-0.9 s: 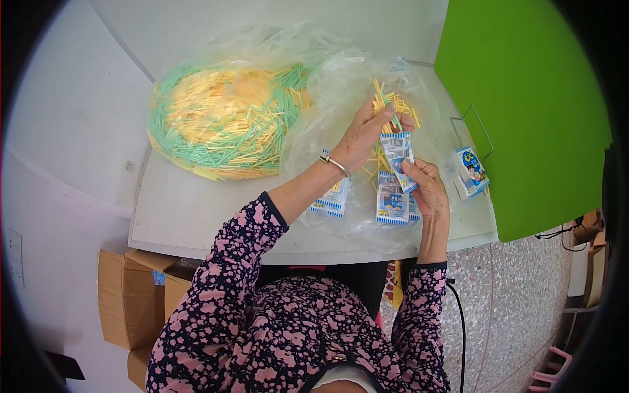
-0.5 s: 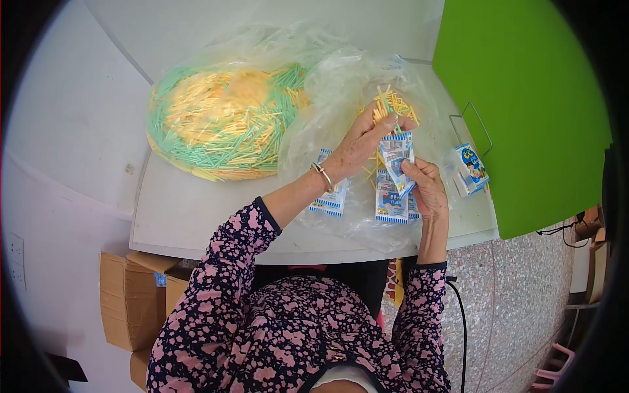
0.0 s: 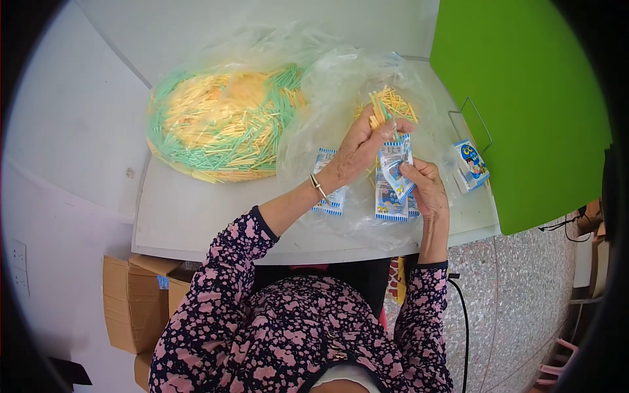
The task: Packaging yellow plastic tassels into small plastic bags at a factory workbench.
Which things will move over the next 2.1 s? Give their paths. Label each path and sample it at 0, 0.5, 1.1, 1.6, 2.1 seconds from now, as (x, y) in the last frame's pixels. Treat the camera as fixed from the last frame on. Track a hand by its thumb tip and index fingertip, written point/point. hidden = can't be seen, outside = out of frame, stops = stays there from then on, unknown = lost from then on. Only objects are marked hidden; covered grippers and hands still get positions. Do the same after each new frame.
small blue and white plastic bag: (396, 165) (393, 153) (394, 145) stops
small bunch of yellow and green plastic sticks: (384, 117) (393, 135) (395, 148) (394, 151) (394, 155)
left hand: (392, 123)/(396, 116) (394, 116)/(400, 115) (389, 107)/(391, 95) (391, 114)/(392, 117) (401, 136)/(402, 111)
right hand: (403, 166)/(394, 164) (403, 155)/(393, 153) (404, 146)/(393, 141) (406, 144)/(393, 142) (398, 153)/(391, 148)

